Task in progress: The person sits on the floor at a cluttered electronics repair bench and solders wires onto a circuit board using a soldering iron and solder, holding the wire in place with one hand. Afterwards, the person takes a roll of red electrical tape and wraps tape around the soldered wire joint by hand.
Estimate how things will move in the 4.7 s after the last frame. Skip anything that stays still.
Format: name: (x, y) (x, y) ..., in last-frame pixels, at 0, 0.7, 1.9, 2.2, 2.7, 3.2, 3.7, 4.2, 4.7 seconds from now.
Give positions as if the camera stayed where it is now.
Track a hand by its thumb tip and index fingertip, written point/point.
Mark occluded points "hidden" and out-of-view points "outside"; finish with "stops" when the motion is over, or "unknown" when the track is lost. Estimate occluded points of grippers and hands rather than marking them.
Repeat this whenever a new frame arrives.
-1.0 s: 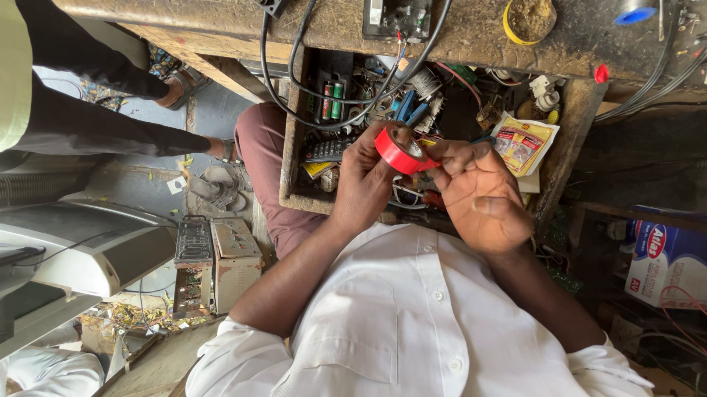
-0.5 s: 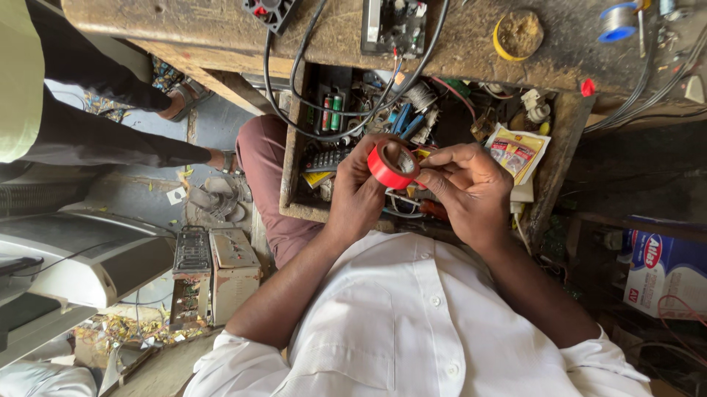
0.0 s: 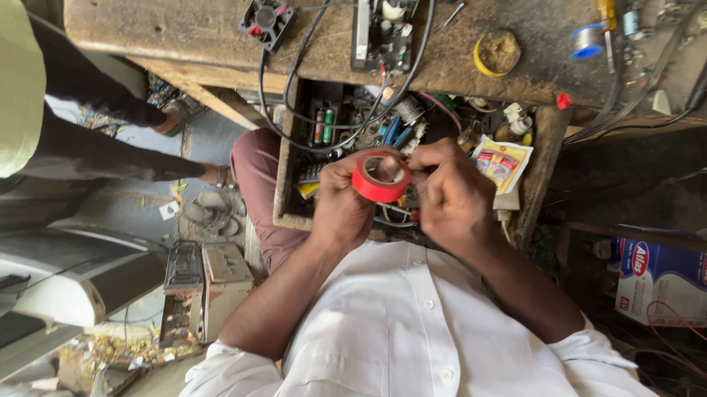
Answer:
roll of red electrical tape: (381, 176) (394, 151) (449, 170) stops
short strip of red tape: hidden (493, 160) (395, 121) (377, 89) (364, 69) (364, 72) (374, 46) (358, 44) (351, 38)
left hand: (389, 166)/(397, 158) (381, 159)/(380, 164) (388, 114)/(387, 104) (359, 84)/(357, 72) (349, 69)/(345, 47) (350, 66)/(344, 50) (348, 52)/(329, 35) (339, 47)/(315, 32) (336, 49)/(316, 37)
right hand: (419, 176)/(440, 188) (507, 149)/(528, 134) (427, 144)/(405, 103) (393, 96)/(390, 91) (374, 69)/(373, 57) (372, 78)/(367, 53) (383, 48)/(394, 30) (364, 38)/(382, 16) (358, 36)/(377, 11)

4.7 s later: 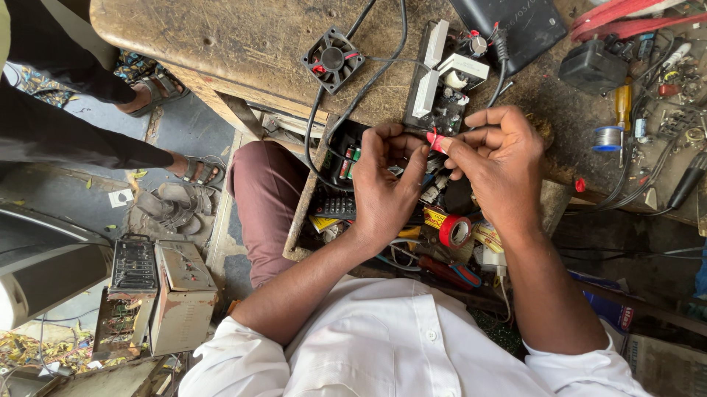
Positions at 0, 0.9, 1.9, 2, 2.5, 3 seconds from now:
left hand: (422, 149)/(403, 133) (420, 136)/(394, 125) (428, 141)/(402, 120) (428, 142)/(402, 120) (434, 149)/(419, 128) (440, 141)/(406, 120)

